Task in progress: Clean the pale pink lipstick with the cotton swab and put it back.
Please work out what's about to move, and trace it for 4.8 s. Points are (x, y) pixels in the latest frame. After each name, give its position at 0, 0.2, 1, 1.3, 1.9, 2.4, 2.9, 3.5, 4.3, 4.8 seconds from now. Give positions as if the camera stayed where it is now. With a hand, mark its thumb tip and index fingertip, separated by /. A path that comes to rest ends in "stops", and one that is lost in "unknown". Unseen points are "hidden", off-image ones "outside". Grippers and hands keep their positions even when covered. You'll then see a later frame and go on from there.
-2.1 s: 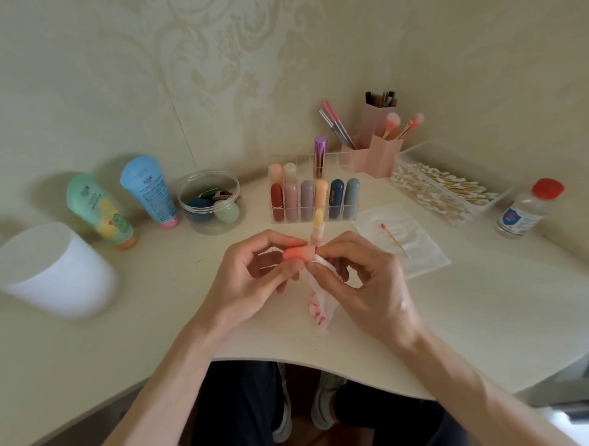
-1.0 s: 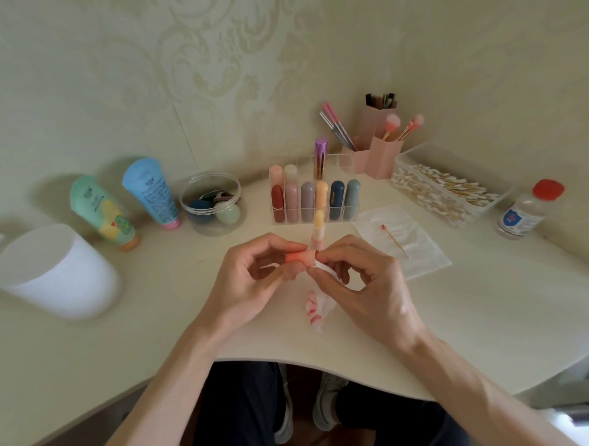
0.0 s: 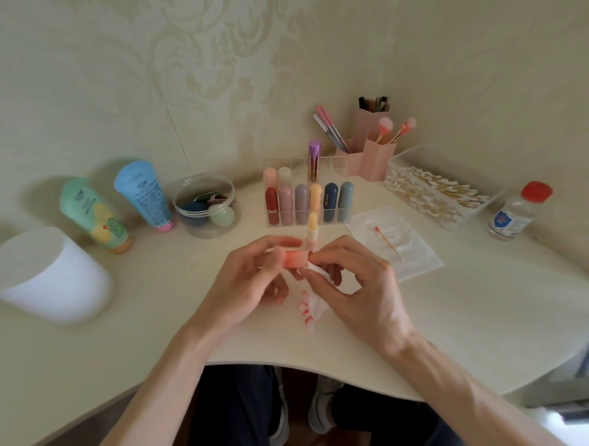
coral lipstick cap: (294, 259) (293, 260) (290, 262) (255, 245) (254, 244) stops
pale pink lipstick: (312, 235) (312, 235) (312, 235) (312, 235) (312, 235) (312, 235) (317, 226) (323, 226) (323, 232) (326, 231)
red-stained tissue: (312, 305) (311, 304) (317, 306) (331, 296) (335, 314) stops
pink-stained cotton swab: (388, 243) (388, 243) (388, 243) (388, 243) (388, 243) (389, 243) (375, 223) (337, 239) (334, 247) (335, 245)
left hand: (290, 250)/(301, 253) (292, 261)/(297, 259) (290, 273)/(290, 257) (256, 251)/(262, 232) (258, 249)/(257, 221) (314, 240)/(296, 225) (325, 242)/(317, 236) (323, 244)/(326, 239) (320, 252)/(327, 232) (325, 256)/(328, 238)
right hand: (309, 272)/(309, 262) (309, 272)/(309, 262) (309, 271)/(305, 265) (319, 263)/(314, 254) (314, 269)/(318, 254) (377, 246)/(376, 237) (381, 231)/(378, 231) (344, 242)/(341, 241) (340, 249)/(332, 244) (341, 248)/(334, 241)

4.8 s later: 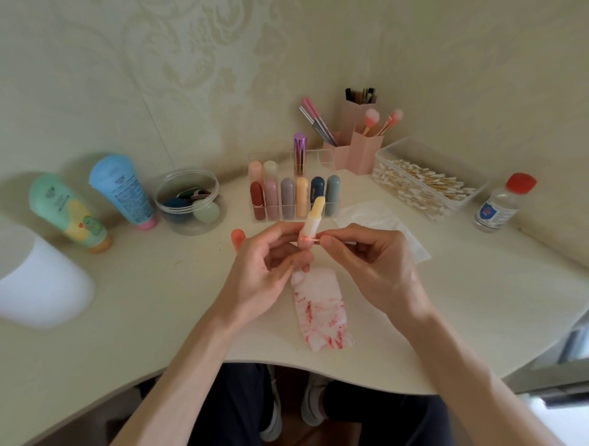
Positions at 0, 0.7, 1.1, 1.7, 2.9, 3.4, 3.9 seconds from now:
pale pink lipstick: (311, 225) (310, 227) (304, 232) (308, 228) (305, 230) (301, 236) (305, 227)
pink-stained cotton swab: (319, 240) (317, 242) (313, 247) (316, 243) (313, 246) (309, 250) (317, 243)
right hand: (327, 242)/(320, 236) (325, 242)/(317, 235) (321, 245)/(313, 238) (324, 243)/(317, 236) (321, 247)/(314, 243) (318, 249)/(311, 245) (325, 244)/(316, 237)

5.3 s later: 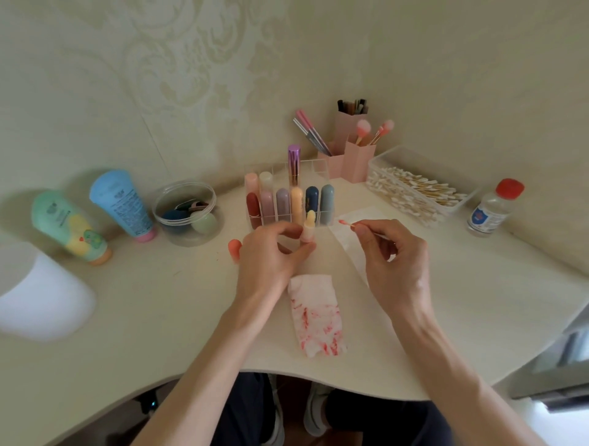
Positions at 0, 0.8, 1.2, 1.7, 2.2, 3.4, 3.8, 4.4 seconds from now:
coral lipstick cap: (236, 250) (236, 250) (236, 250) (236, 250) (235, 248) (269, 257) stops
pink-stained cotton swab: (363, 229) (364, 229) (363, 229) (363, 227) (331, 238) (296, 261) (295, 264) (302, 257)
left hand: (313, 240)/(307, 232) (313, 232)/(309, 232) (314, 232)/(310, 232) (311, 229)/(305, 225) (241, 253)/(238, 231) (268, 260)/(270, 245) (271, 260)/(270, 243) (274, 264)/(273, 247)
right hand: (360, 229)/(355, 230) (358, 227)/(354, 226) (358, 226)/(355, 226) (358, 226)/(354, 225) (334, 240)/(326, 234) (307, 260)/(306, 258) (308, 262)/(305, 265) (309, 255)/(311, 257)

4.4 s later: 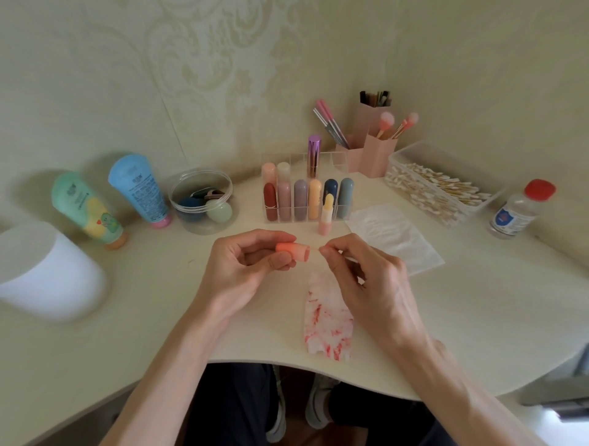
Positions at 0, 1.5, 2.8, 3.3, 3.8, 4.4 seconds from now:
coral lipstick cap: (293, 251) (293, 252) (278, 236) (280, 238) (262, 237) (249, 248)
pale pink lipstick: (326, 216) (326, 216) (326, 216) (326, 216) (317, 217) (276, 234)
pink-stained cotton swab: (320, 250) (316, 259) (378, 238) hidden hidden (380, 246)
left hand: (291, 257)/(291, 238) (294, 259)/(292, 240) (283, 237)/(285, 230) (286, 247)/(286, 231) (277, 239)/(282, 216) (283, 236)/(283, 230)
right hand: (328, 248)/(329, 251) (326, 257)/(323, 261) (382, 241)/(382, 238) (357, 231)/(365, 217) (311, 230)/(319, 224) (283, 257)/(283, 249)

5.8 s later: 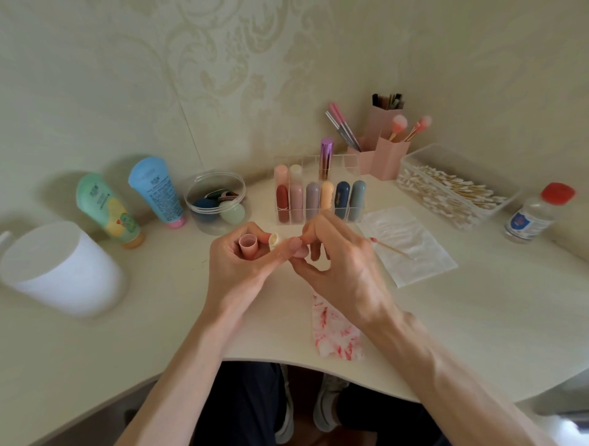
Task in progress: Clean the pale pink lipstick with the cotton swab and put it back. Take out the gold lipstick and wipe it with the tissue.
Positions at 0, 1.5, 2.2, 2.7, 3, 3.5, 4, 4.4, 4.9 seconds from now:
coral lipstick cap: (248, 246) (287, 223) (311, 153) (311, 168) stops
pale pink lipstick: (289, 246) (305, 233) (314, 169) (312, 179) stops
gold lipstick: (325, 169) (325, 169) (325, 169) (325, 169) (325, 169) (330, 149) (316, 214) (307, 222) (326, 211)
purple lipstick cap: (327, 150) (327, 150) (327, 150) (327, 150) (327, 150) (327, 127) (298, 192) (260, 204) (260, 232)
left hand: (299, 239)/(276, 252) (294, 229)/(286, 201) (312, 159)/(312, 144) (314, 174)/(312, 159) (313, 172)/(316, 159) (337, 131)/(332, 127) (304, 193)/(298, 182) (257, 202)/(255, 198) (265, 237)/(263, 216)
right hand: (297, 249)/(311, 248) (303, 245)/(303, 224) (335, 216)/(349, 241) (341, 214)/(340, 233) (346, 215)/(364, 240) (350, 212)/(349, 201) (314, 228)/(317, 215) (323, 231)/(321, 223) (330, 225)/(331, 215)

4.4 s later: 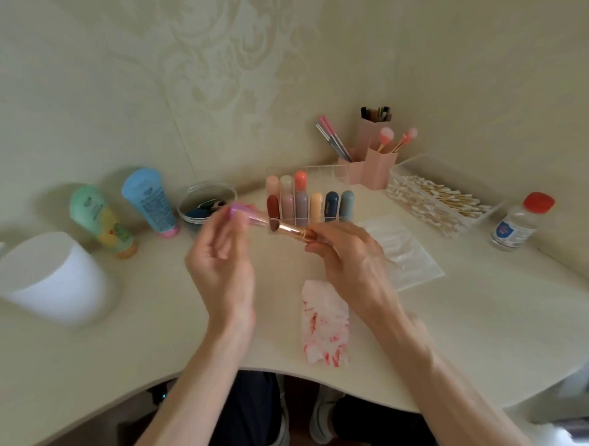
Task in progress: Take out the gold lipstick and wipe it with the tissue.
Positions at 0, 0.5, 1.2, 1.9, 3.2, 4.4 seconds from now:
red-stained tissue: (326, 323) (326, 323) (326, 323) (326, 323) (329, 255) (310, 257)
gold lipstick: (296, 232) (315, 221) (283, 235) (271, 235) (287, 229) (300, 243)
purple lipstick cap: (248, 214) (251, 241) hidden hidden (247, 240) (247, 240)
left hand: (245, 212)/(244, 208) (256, 246)/(253, 225) (263, 232)/(262, 220) (254, 228)/(260, 220) (288, 253)/(295, 244) (291, 259)/(306, 270)
right hand: (312, 240)/(310, 232) (319, 234)/(320, 225) (307, 235)/(294, 233) (298, 239)/(289, 255) (329, 235)/(331, 242) (305, 248)/(299, 260)

